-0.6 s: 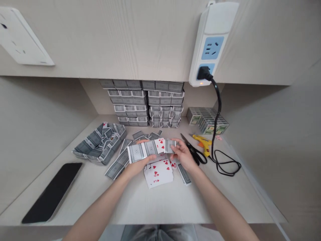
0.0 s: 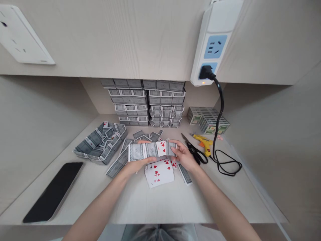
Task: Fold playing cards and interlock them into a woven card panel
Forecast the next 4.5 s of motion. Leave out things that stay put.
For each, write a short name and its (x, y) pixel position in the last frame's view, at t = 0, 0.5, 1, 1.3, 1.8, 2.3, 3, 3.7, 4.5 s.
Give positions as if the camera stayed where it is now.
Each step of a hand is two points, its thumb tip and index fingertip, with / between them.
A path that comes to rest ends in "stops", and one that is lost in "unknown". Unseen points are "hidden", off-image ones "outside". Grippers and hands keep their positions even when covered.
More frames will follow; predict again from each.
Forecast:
woven card strip: (147, 151) (150, 152) (151, 152) (152, 153) (154, 152) (155, 152) (160, 151) stops
left hand: (156, 159)/(150, 145) (157, 161)/(153, 148) (157, 161)/(155, 147) (158, 162)/(157, 150) (158, 165)/(160, 152) (123, 140)/(154, 140) (152, 152)/(152, 144) (157, 156)/(148, 148) (157, 154)/(150, 150)
right hand: (172, 149)/(170, 143) (167, 163)/(166, 146) (169, 164)/(167, 147) (168, 166)/(166, 148) (167, 163)/(166, 146) (168, 163)/(167, 145) (170, 156)/(173, 137) (169, 154)/(174, 143) (167, 155)/(173, 147)

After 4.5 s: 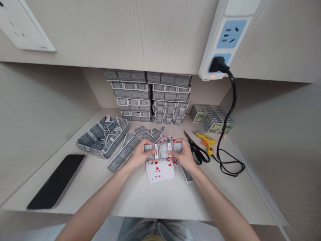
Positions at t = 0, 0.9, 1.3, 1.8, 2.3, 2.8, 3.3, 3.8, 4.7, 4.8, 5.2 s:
woven card strip: (162, 149) (162, 149) (160, 150) (160, 150) (161, 148) (161, 145) (160, 147) (159, 147) (142, 145) (142, 146) (147, 157)
five of hearts card: (163, 165) (163, 165) (163, 165) (163, 165) (163, 165) (163, 165) (163, 165) (163, 165) (164, 160) (165, 158) (169, 147)
left hand: (158, 151)/(152, 146) (158, 151)/(149, 144) (157, 151)/(148, 144) (157, 151)/(149, 144) (148, 140)/(152, 138) (152, 148)/(152, 138) (155, 148)/(152, 137) (152, 148)/(148, 132) (145, 138)/(143, 132) (147, 140)/(143, 131) (151, 142)/(152, 140)
right hand: (168, 152)/(175, 144) (170, 150)/(174, 144) (167, 160)/(171, 143) (168, 155)/(171, 145) (174, 149)/(172, 142) (171, 153)/(169, 139) (165, 157)/(167, 141) (165, 157)/(167, 142) (164, 167)/(164, 154) (165, 162)/(166, 153) (170, 147)/(171, 147)

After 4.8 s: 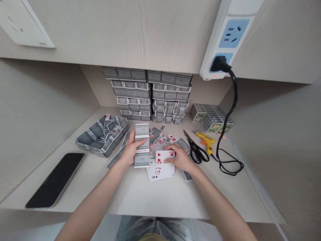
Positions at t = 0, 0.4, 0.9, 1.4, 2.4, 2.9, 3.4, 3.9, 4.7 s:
woven card strip: (142, 145) (147, 156) (148, 157) (149, 163) (150, 162) (148, 157) (146, 152) (146, 152) (150, 156)
five of hearts card: (165, 157) (169, 146) (169, 147) (167, 152) (166, 150) (161, 142) (157, 136) (157, 136) (162, 141)
three of hearts card: (163, 168) (163, 168) (163, 168) (163, 168) (163, 168) (164, 162) (163, 150) (163, 151) (161, 155)
left hand: (147, 139)/(143, 130) (151, 141)/(152, 139) (154, 143)/(153, 141) (157, 148)/(156, 144) (157, 148)/(156, 143) (153, 143)/(150, 138) (147, 138)/(145, 135) (147, 139)/(145, 135) (151, 143)/(148, 137)
right hand: (164, 161)/(166, 152) (170, 146)/(171, 146) (169, 147)/(169, 148) (167, 151)/(167, 153) (172, 146)/(169, 143) (167, 164)/(170, 154) (169, 148)/(171, 151) (168, 148)/(168, 152) (163, 152)/(164, 158)

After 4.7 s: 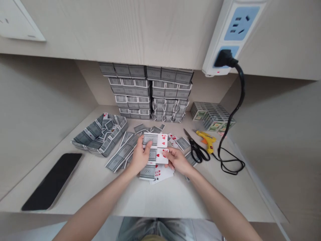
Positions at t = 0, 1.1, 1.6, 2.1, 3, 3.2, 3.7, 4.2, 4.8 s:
woven card strip: (150, 156) (147, 142) (145, 141) (147, 142) stops
five of hearts card: (162, 141) (157, 127) (156, 127) (158, 127) (158, 126) (159, 127) stops
three of hearts card: (162, 156) (159, 139) (157, 139) (159, 140) (160, 140) stops
two of hearts card: (165, 169) (165, 169) (166, 154) (163, 156) stops
right hand: (163, 152)/(164, 158) (162, 167)/(162, 152) (165, 155)/(170, 153) (164, 153)/(164, 155) (162, 153)/(161, 155) (160, 154)/(160, 155) (160, 156)/(160, 157) stops

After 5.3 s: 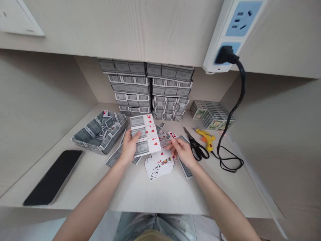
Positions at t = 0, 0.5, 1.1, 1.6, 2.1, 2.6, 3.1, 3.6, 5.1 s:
woven card strip: (140, 135) (157, 147) (159, 146) (161, 149) (160, 151) (156, 153) (154, 153) (146, 149) (148, 153)
five of hearts card: (148, 119) (170, 135) (171, 135) (170, 134) (169, 137) (166, 137) (161, 133) (153, 130) (160, 138)
three of hearts card: (151, 131) (169, 147) (170, 148) (170, 150) (170, 151) (168, 152) (166, 149) (157, 143) (160, 153)
two of hearts card: (154, 145) (168, 163) (170, 163) (171, 166) (171, 168) (170, 168) (171, 167) (161, 157) (161, 170)
gray woven card strip: (116, 155) (116, 155) (123, 148) (138, 150) (151, 155) (158, 155) (166, 155) (179, 152) (181, 136)
left hand: (140, 132)/(138, 129) (156, 142)/(159, 144) (136, 144)/(131, 136) (146, 136)/(145, 132) (156, 146)/(151, 132) (153, 141)/(154, 135) (151, 139)/(154, 138) (144, 135)/(145, 135) (148, 137)/(149, 137)
right hand: (172, 140)/(170, 144) (169, 145)/(166, 142) (170, 145)/(167, 142) (170, 146)/(165, 144) (169, 146)/(166, 143) (168, 147)/(166, 143) (171, 143)/(167, 139) (181, 137)/(170, 141) (183, 139)/(189, 127)

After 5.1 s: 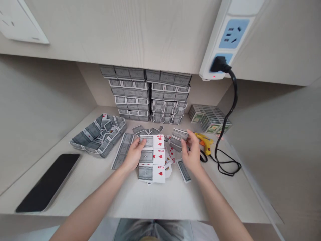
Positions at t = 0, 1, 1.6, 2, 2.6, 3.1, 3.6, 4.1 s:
five of hearts card: (159, 141) (155, 140) (151, 136) (153, 138) (158, 138) stops
three of hearts card: (159, 157) (155, 155) (154, 150) (156, 152) (159, 152) stops
two of hearts card: (159, 174) (156, 172) (157, 166) (158, 169) (161, 168) stops
gray woven card strip: (179, 140) (173, 151) (169, 154) (170, 153) (172, 152) stops
left hand: (147, 140)/(148, 141) (140, 138)/(140, 138) (136, 137)/(135, 138) (138, 138)/(137, 139) (149, 143)/(142, 138) stops
right hand: (182, 143)/(187, 131) (176, 143)/(178, 132) (172, 145)/(173, 133) (174, 144)/(176, 134) (175, 143)/(177, 133) (170, 146)/(173, 135) stops

